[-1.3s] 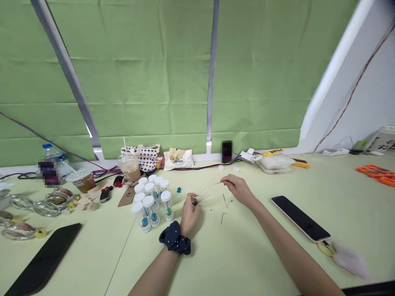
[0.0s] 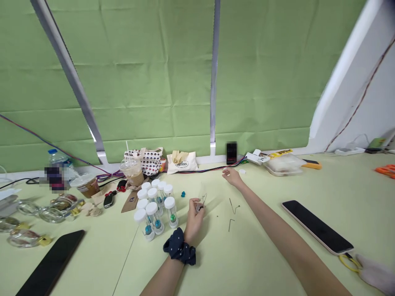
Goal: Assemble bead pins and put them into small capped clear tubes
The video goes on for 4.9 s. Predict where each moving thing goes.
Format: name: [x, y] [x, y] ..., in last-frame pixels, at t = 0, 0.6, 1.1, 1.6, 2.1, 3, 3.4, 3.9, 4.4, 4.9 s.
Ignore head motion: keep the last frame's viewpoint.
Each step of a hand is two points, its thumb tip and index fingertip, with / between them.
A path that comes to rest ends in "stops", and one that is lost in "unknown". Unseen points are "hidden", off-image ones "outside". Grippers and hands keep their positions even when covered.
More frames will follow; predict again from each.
clear tube with dark bead pin: [202, 202] [201, 198] [203, 197] [210, 196] [212, 199] [203, 199] [199, 197] [178, 180] [170, 183] [172, 184]
white tube cap: hidden [227, 174] [217, 177] [220, 183] [222, 187] [211, 185] [203, 183] [178, 168] [168, 175] [169, 175]
left hand: [202, 211]/[200, 202] [203, 208]/[200, 201] [204, 206]/[202, 201] [210, 205]/[207, 202] [210, 207]/[208, 204] [205, 206]/[203, 205] [201, 203]/[198, 201] [201, 202]/[198, 202] [204, 204]/[201, 203] [206, 205]/[205, 205]
right hand: [223, 175]/[222, 172] [226, 175]/[227, 174] [216, 181]/[216, 175] [220, 189]/[213, 183] [222, 192]/[216, 189] [204, 192]/[204, 184] [199, 191]/[196, 182] [178, 177]/[174, 165] [171, 187]/[165, 171] [207, 181]/[206, 171]

